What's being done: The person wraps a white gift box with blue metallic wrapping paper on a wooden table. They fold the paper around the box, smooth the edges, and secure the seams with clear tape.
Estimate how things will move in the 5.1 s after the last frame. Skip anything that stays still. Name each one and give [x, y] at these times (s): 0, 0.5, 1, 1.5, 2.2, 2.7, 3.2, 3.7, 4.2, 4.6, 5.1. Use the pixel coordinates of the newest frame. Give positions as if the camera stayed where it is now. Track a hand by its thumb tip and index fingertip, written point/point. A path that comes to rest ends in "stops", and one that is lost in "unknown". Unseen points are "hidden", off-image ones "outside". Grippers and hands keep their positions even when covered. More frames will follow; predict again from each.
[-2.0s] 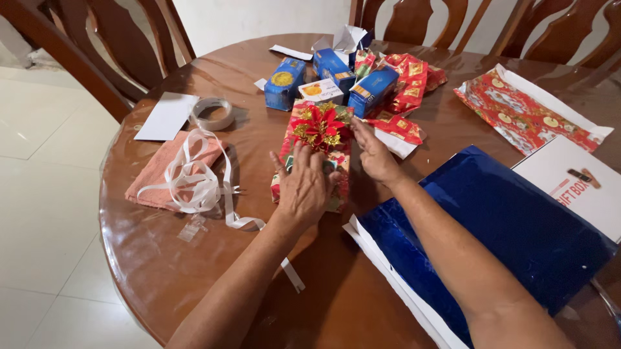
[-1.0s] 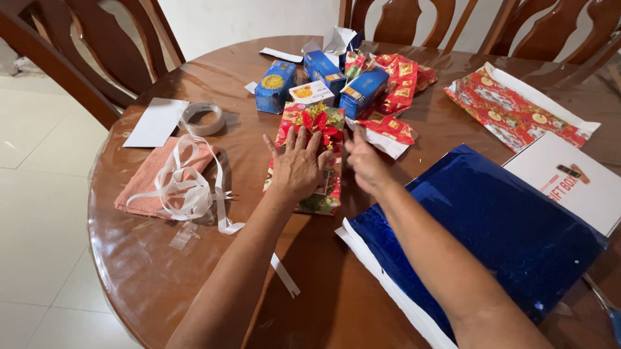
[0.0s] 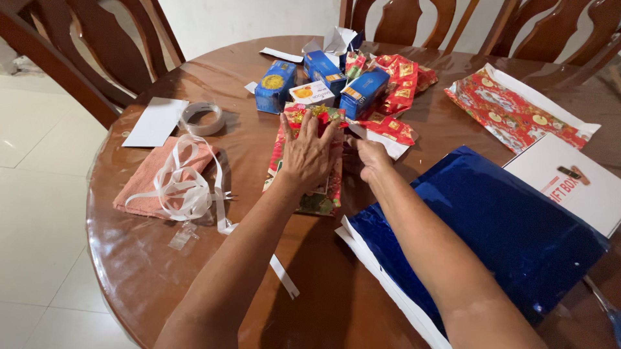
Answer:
left hand: [339, 147]/[336, 117] [342, 151]/[336, 140] [343, 152]/[339, 134] [342, 153]/[339, 133] [341, 151]/[340, 125] [341, 149]/[339, 131] [339, 151]/[337, 132] [340, 149]/[337, 132] [340, 152]/[337, 135] [340, 151]/[338, 134] [319, 127]/[307, 106]
right hand: [348, 138]/[343, 137] [348, 137]/[346, 137] [352, 142]/[349, 141] [356, 128]/[358, 128] [351, 145]/[346, 135] [350, 152]/[346, 137] [347, 145]/[348, 137] [351, 152]/[348, 141] [347, 135]/[344, 130] [346, 148]/[343, 143] [359, 148]/[355, 138]

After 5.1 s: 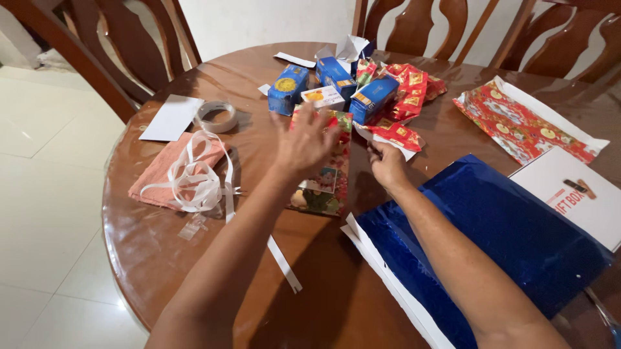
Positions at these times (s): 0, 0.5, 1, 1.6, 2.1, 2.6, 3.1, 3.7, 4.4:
blue metallic wrapping paper: [485, 244] [485, 244] [485, 244] [485, 244] [453, 262] [534, 228] [466, 222] [470, 228] [454, 228]
white gift box: [569, 200] [569, 200] [569, 200] [569, 200] [569, 200] [569, 200] [569, 200] [619, 249] outside
left hand: [334, 128]/[324, 107] [299, 138]/[273, 112] [280, 133]/[272, 122] [376, 284]/[383, 275] [369, 298]/[382, 289] [421, 317]/[418, 255] outside/[439, 333] outside/[422, 332] [413, 340]/[413, 328]
right hand: [371, 152]/[368, 143] [356, 161]/[358, 131] [370, 165]/[364, 134] [542, 315]/[522, 267] [534, 330]/[499, 290] outside outside [602, 217]/[603, 233] [597, 215]/[613, 206]

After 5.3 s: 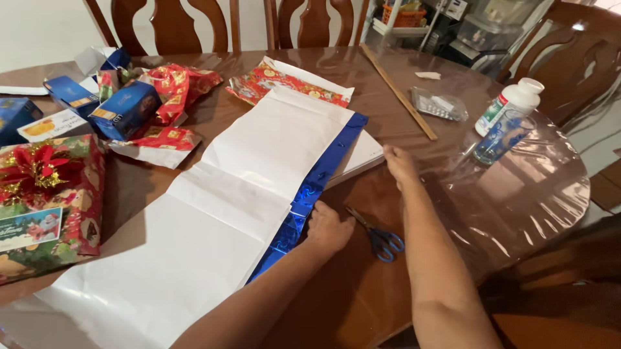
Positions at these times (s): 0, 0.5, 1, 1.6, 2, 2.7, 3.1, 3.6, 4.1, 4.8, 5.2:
blue metallic wrapping paper: [238, 192] [236, 190] [205, 209] [205, 211] [216, 187] [178, 239] [231, 208] [174, 181] [175, 311] [188, 316] [189, 316]
white gift box: [357, 157] [351, 156] [364, 171] [363, 121] [305, 159] [366, 254] [349, 292] [233, 248] [172, 241] [181, 243] [183, 243]
left hand: [353, 219]/[317, 204] [344, 208]/[306, 192] [404, 267]/[358, 219] outside outside/[213, 341] [165, 231]/[181, 203] [264, 128]/[250, 75] [145, 247]/[157, 241] outside outside outside
right hand: [385, 147]/[383, 148] [384, 143]/[385, 152] [404, 126]/[402, 123] [422, 120]/[422, 111] [413, 183]/[419, 168] [484, 251]/[477, 226] [462, 260]/[454, 238] [347, 283]/[350, 254] [278, 256]/[273, 238] [262, 284]/[267, 275] [270, 277]/[270, 273]

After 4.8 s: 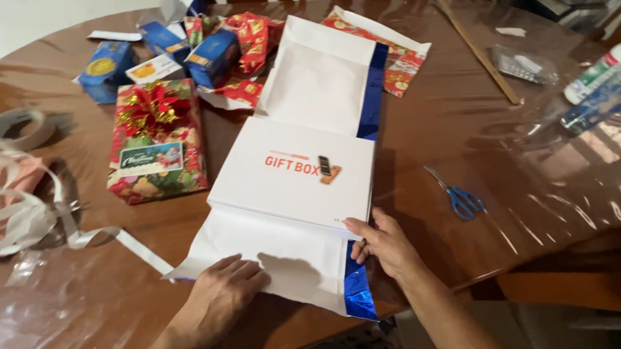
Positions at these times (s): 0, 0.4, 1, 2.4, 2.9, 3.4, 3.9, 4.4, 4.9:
blue metallic wrapping paper: [291, 238] [289, 238] [283, 245] [285, 121] [272, 251] [305, 131] [316, 126] [316, 128] [314, 118]
white gift box: [294, 173] [295, 173] [287, 182] [282, 180] [281, 183] [289, 186] [289, 181] [284, 177] [281, 169]
left hand: [251, 291]/[261, 281] [249, 292]/[259, 282] [248, 295]/[260, 281] [208, 229]/[211, 206] [204, 291]/[215, 242] [287, 277]/[297, 254] [346, 248]/[357, 238] [333, 241]/[370, 232] [349, 245]/[351, 234]
right hand: [350, 221]/[349, 216] [357, 216]/[353, 215] [351, 235]/[354, 211] [389, 216]/[386, 220] [323, 150]/[325, 139] [361, 282]/[346, 279] [362, 294]/[356, 291] [369, 291]/[367, 284] [380, 223]/[373, 220]

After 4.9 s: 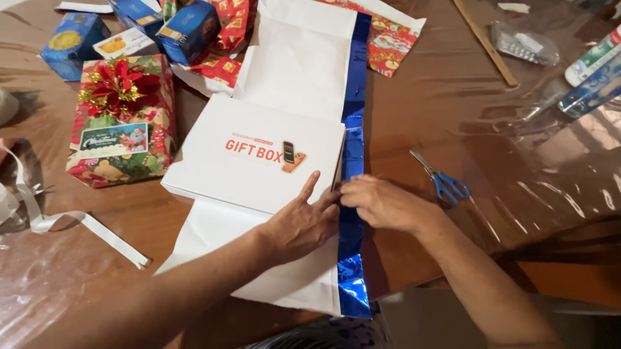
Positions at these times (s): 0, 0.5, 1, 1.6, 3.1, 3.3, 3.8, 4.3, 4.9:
blue metallic wrapping paper: [291, 102] [283, 106] [300, 115] [300, 112] [367, 179] [383, 178] [370, 219] [376, 211] [380, 199]
white gift box: [256, 155] [253, 162] [263, 165] [268, 168] [431, 74] [433, 78] [370, 144] [340, 152] [318, 152]
left hand: [325, 233]/[328, 222] [322, 253]/[342, 219] [319, 270]/[333, 242] [298, 309]/[290, 255] [321, 323]/[327, 288] [278, 284]/[302, 264] [229, 224]/[238, 216] [245, 227]/[252, 209] [246, 215]/[249, 194]
right hand: [358, 211]/[350, 208] [347, 216]/[353, 212] [343, 236]/[348, 228] [323, 131]/[328, 143] [478, 111]/[465, 97] [480, 112]/[469, 102] [422, 129]/[412, 124] [366, 114]/[364, 111] [340, 113]/[336, 110]

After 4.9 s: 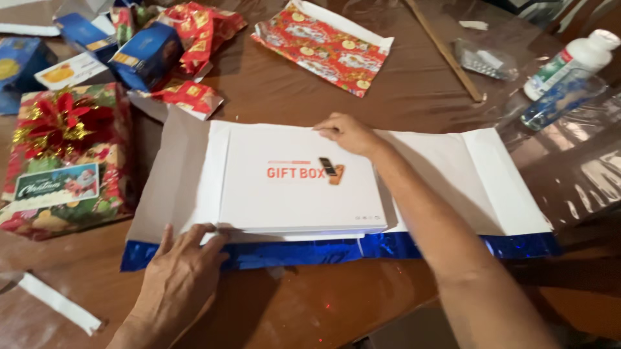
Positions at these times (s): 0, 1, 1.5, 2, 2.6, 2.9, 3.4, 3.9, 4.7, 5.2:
blue metallic wrapping paper: [369, 238] [367, 178] [367, 178] [367, 178] [372, 200] [368, 197] [368, 197] [377, 193] [366, 177] [274, 180]
white gift box: [299, 178] [290, 179] [286, 177] [287, 176] [285, 179] [285, 181] [298, 184] [298, 184] [298, 184] hidden
left hand: [223, 258]/[226, 234] [248, 249]/[211, 201] [242, 241]/[212, 194] [232, 233]/[221, 191] [221, 231]/[223, 202] [211, 236]/[218, 210] [194, 227]/[159, 190] [199, 199]/[213, 190] [275, 197]/[254, 181] [244, 234]/[254, 210]
right hand: [320, 135]/[315, 131] [354, 200]/[363, 172] [356, 193]/[364, 168] [477, 276]/[462, 264] [439, 221]/[434, 209] [437, 205]/[430, 189] [456, 193]/[441, 177] [424, 212]/[420, 183] [369, 225]/[368, 214] [370, 237]/[340, 209]

